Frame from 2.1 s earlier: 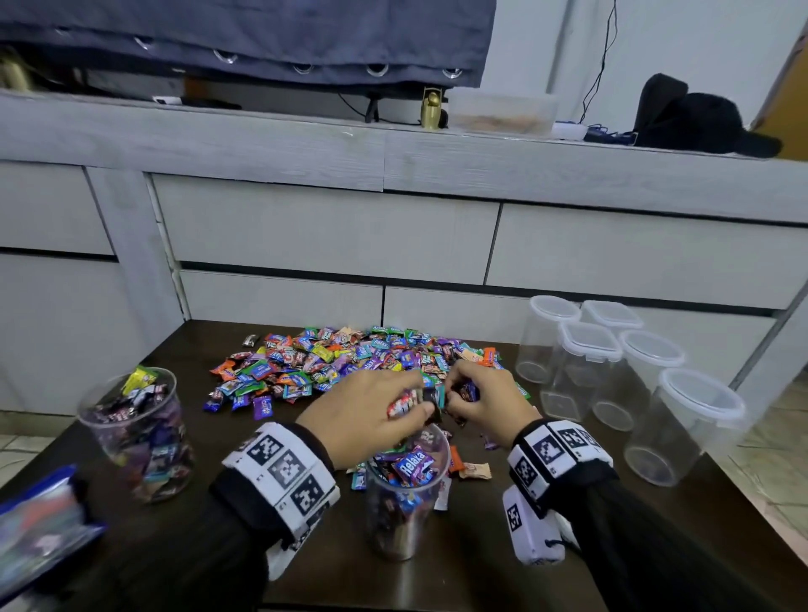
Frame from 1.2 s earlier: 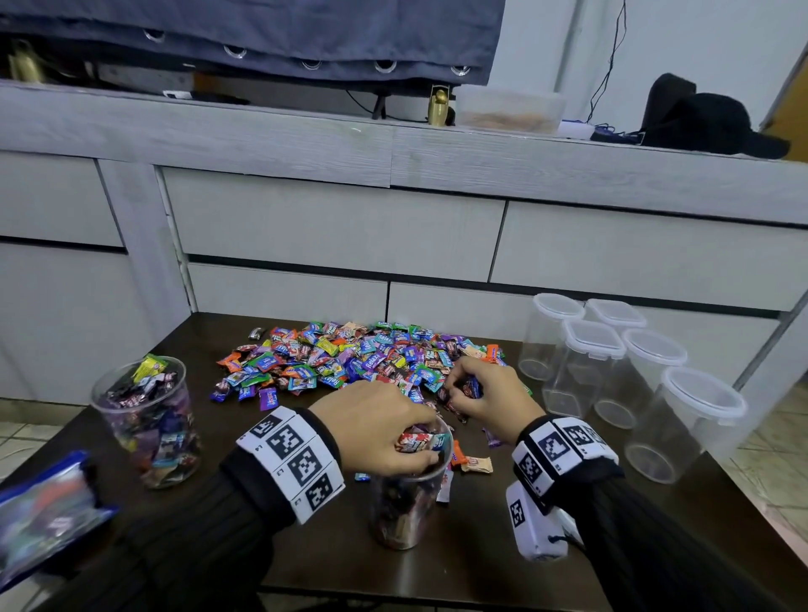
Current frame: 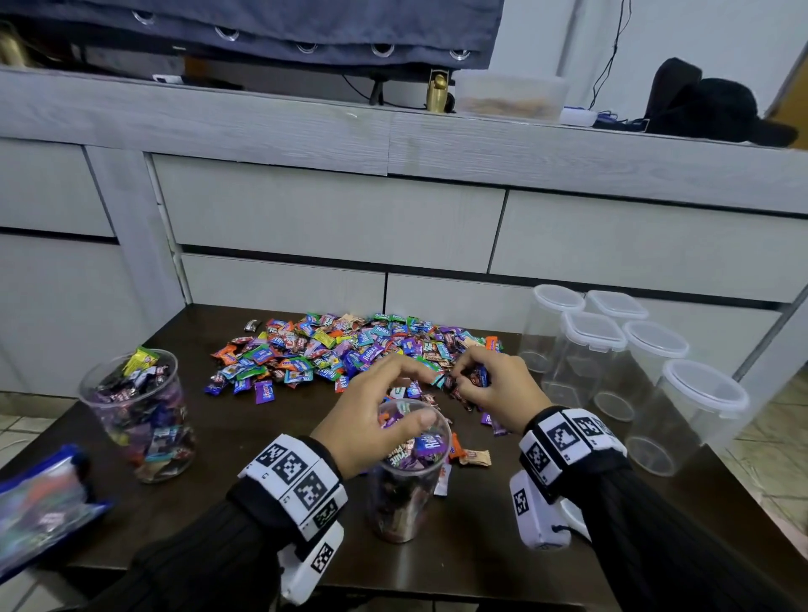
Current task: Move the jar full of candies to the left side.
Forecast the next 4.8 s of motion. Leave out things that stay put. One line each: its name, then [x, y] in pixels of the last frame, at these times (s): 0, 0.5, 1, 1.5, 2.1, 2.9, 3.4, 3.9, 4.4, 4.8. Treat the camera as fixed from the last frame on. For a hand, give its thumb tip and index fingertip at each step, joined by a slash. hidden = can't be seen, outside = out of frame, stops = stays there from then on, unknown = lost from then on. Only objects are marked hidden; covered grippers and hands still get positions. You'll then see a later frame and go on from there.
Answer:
clear plastic jar full of candies: [405, 477] [402, 476] [401, 472] [401, 467] [401, 465] stops
handful of candies with dark and blue wrappers: [472, 377] [429, 386] [408, 405] [400, 410] [403, 418] [407, 428] [407, 428] [407, 428] [407, 428] hidden
few candies with orange and white wrappers: [457, 457] [457, 457] [457, 457] [457, 457] [457, 457] [457, 457] [448, 466] [451, 467] [425, 381] [412, 406]
left hand: [437, 410]/[434, 381] [426, 479]/[399, 348] [434, 453]/[417, 378] [428, 455]/[411, 369] [426, 460]/[414, 376] [429, 464]/[419, 374] [422, 475]/[415, 375] [421, 473]/[412, 377] stops
right hand: [462, 382]/[454, 377] [409, 390]/[403, 386] [383, 406]/[392, 399] [394, 369]/[393, 382] [389, 437]/[384, 432] [422, 389]/[413, 392] [431, 484]/[432, 442] [447, 466]/[442, 457] [415, 402]/[412, 381] [404, 413]/[394, 401]

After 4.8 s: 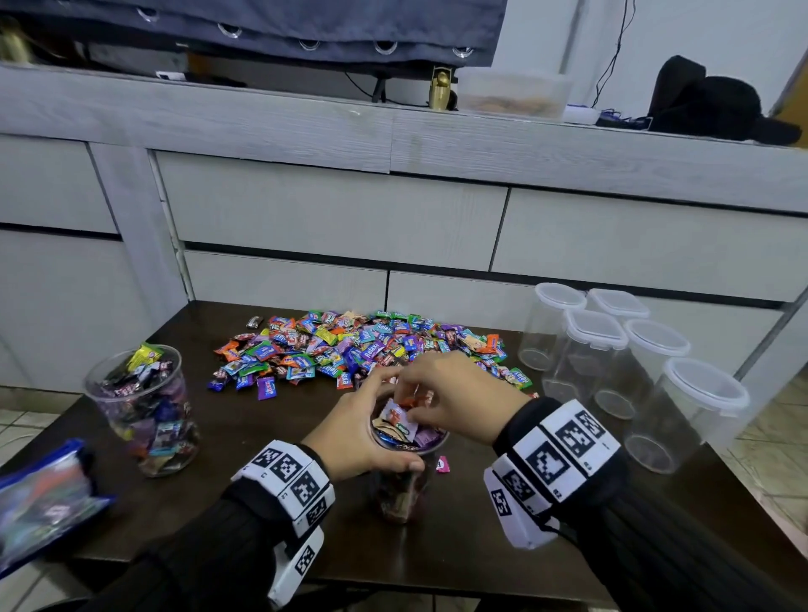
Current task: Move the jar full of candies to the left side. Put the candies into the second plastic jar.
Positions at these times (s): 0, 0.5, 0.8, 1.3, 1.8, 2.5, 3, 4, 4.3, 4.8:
clear plastic jar full of candies: [405, 456] [382, 446] [296, 446] [222, 449] [181, 453] [166, 440] stops
second round clear plastic jar: [679, 421] [679, 421] [679, 421] [679, 421] [679, 421] [679, 421] [672, 424] [432, 466] [424, 465] [420, 467]
round clip-on plastic lid: [707, 384] [707, 384] [707, 384] [707, 384] [707, 384] [707, 384] [695, 376] [437, 419] [431, 420] [428, 420]
few candies with orange and white wrappers: [414, 401] [379, 405] [298, 406] hidden hidden [157, 400] stops
left hand: [424, 464]/[417, 373] [396, 446]/[401, 367] [313, 437]/[332, 370] [266, 429]/[267, 378] [193, 460]/[208, 422] [325, 427]/[330, 403] [401, 509]/[397, 448] [404, 530]/[410, 424] [430, 499]/[423, 390] [423, 482]/[423, 397]
right hand: [406, 409]/[396, 398] [422, 385]/[418, 380] [449, 463]/[451, 437] [451, 481]/[454, 445] [455, 480]/[455, 448] [545, 357]/[545, 342] [643, 393]/[709, 373] [426, 468]/[418, 393] [429, 469]/[412, 396] [431, 364]/[451, 401]

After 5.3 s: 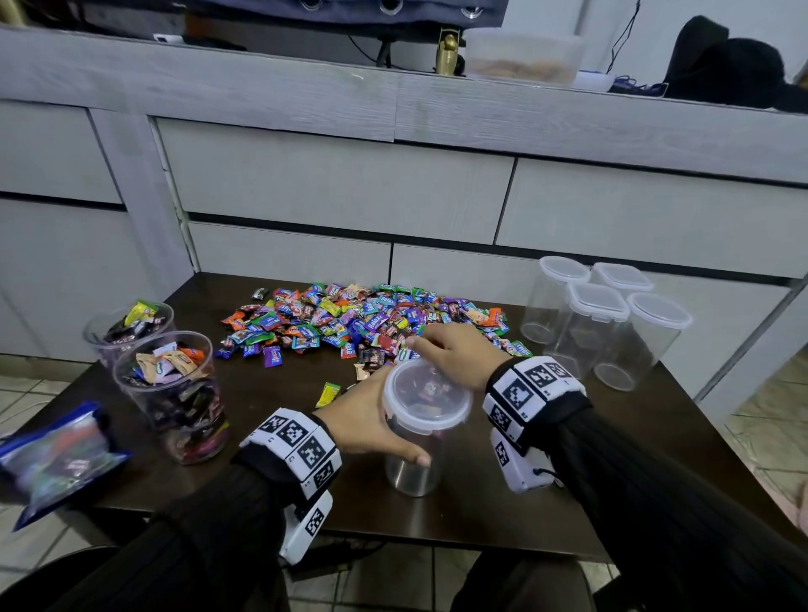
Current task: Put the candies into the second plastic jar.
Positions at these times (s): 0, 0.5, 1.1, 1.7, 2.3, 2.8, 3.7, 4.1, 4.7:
second round clear plastic jar: [420, 435] [426, 433] [419, 417] [427, 416] [434, 417] [433, 414] [430, 430] [428, 431] [432, 438]
round clip-on plastic lid: [429, 394] [436, 390] [424, 374] [434, 372] [441, 375] [440, 372] [581, 459] [575, 462] [583, 456]
left hand: [431, 459]/[425, 369] [435, 456]/[435, 374] [449, 430]/[398, 366] [454, 426]/[432, 362] [469, 428]/[448, 369] [464, 425]/[438, 360] [450, 454]/[433, 377] [441, 461]/[432, 370] [375, 427]/[335, 360]
right hand: [407, 333]/[432, 359] [445, 332]/[460, 358] [434, 343]/[470, 372] [433, 342]/[457, 375] [444, 332]/[471, 385] [437, 335]/[461, 331] [542, 442]/[576, 412] [538, 455]/[571, 409] [447, 416]/[484, 357]

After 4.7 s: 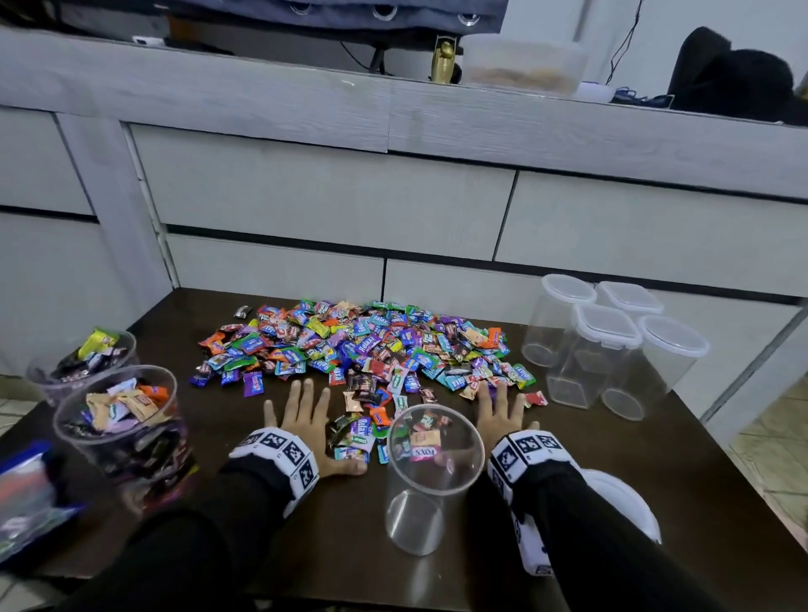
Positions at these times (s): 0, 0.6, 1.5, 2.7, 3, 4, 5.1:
second round clear plastic jar: [427, 480] [427, 480] [427, 480] [427, 480] [427, 480] [427, 480] [425, 496]
handful of candies with light blue wrapper: hidden hidden [375, 380] [400, 307] [445, 392] [460, 435] [418, 518]
handful of candies with green and blue wrappers: hidden hidden [425, 382] [482, 344] [492, 349] [495, 349] [424, 407]
left hand: [365, 465]/[322, 387] [390, 421]/[372, 348] [393, 395]/[395, 359] [414, 303]/[408, 314] [465, 401]/[463, 390] [479, 441]/[442, 438] [471, 492]/[450, 356]
right hand: [445, 450]/[483, 383] [420, 409]/[460, 343] [410, 398]/[411, 362] [465, 348]/[473, 342] [474, 354]/[483, 346] [478, 352]/[486, 345] [412, 425]/[409, 401]

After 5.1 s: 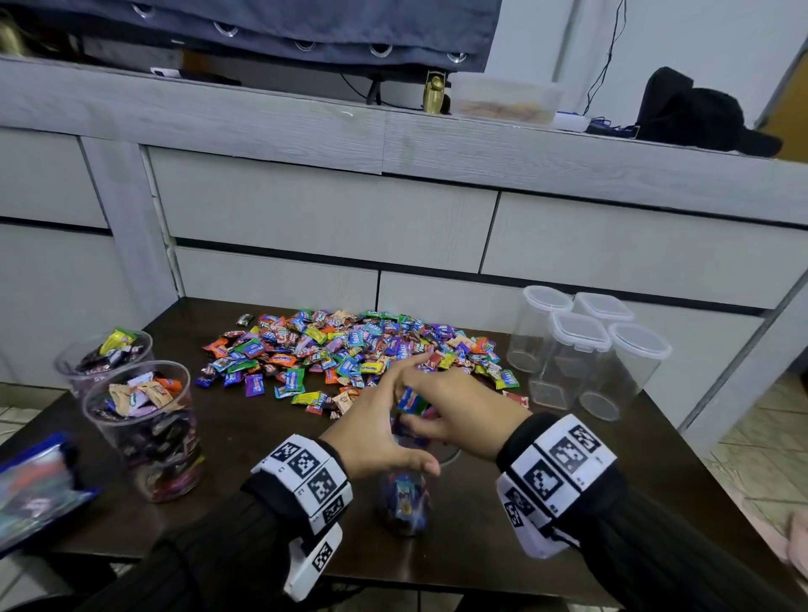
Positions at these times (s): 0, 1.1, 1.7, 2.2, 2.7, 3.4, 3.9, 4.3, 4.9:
handful of candies with green and blue wrappers: [413, 404] hidden [407, 481] [407, 481] [407, 481] [407, 481] [407, 481] [407, 481] hidden
handful of candies with teal wrapper: hidden hidden hidden hidden [368, 379] [369, 377] [384, 308] [443, 376] [444, 418]
handful of candies with orange and blue wrappers: hidden hidden hidden hidden [409, 387] [435, 381] [464, 353] [475, 356] [484, 359]
left hand: [447, 462]/[434, 352] [429, 490]/[429, 414] [359, 371]/[334, 356] [375, 416]/[333, 357] [384, 407]/[385, 370] [382, 382]/[375, 371] [398, 305]/[395, 303] [463, 377]/[461, 374] [463, 418]/[454, 411]
right hand: [399, 413]/[398, 393] [393, 428]/[391, 411] [447, 409]/[500, 376] [382, 410]/[431, 361] [386, 401]/[401, 365] [428, 378]/[426, 371] [448, 352]/[450, 345] [455, 358]/[454, 348] [464, 361]/[465, 352]

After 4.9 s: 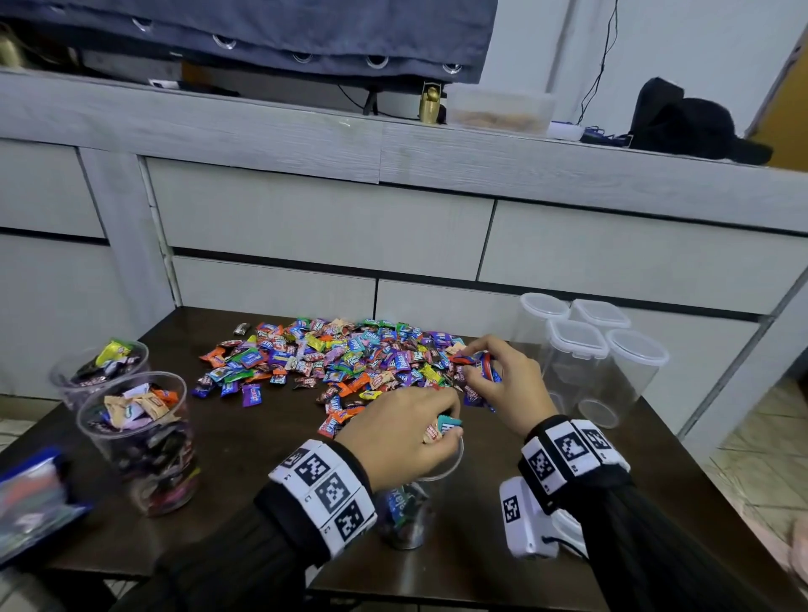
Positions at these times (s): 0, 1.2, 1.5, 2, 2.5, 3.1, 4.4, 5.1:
handful of candies with teal wrapper: [442, 428] [405, 496] [404, 506] [403, 510] [406, 504] hidden hidden hidden
handful of candies with orange and blue wrappers: [482, 367] [423, 402] [416, 423] [404, 454] [418, 453] [416, 474] stops
left hand: [462, 428]/[452, 421] [436, 494]/[407, 383] [435, 488]/[422, 408] [436, 479]/[421, 409] [423, 490]/[420, 400] [350, 447]/[308, 374] [390, 411]/[383, 367] [375, 398]/[367, 380]
right hand: [462, 370]/[463, 360] [405, 408]/[404, 394] [401, 427]/[396, 414] [398, 422]/[400, 426] [437, 396]/[435, 391] [404, 451]/[439, 387] [380, 416]/[389, 370] [410, 394]/[407, 373]

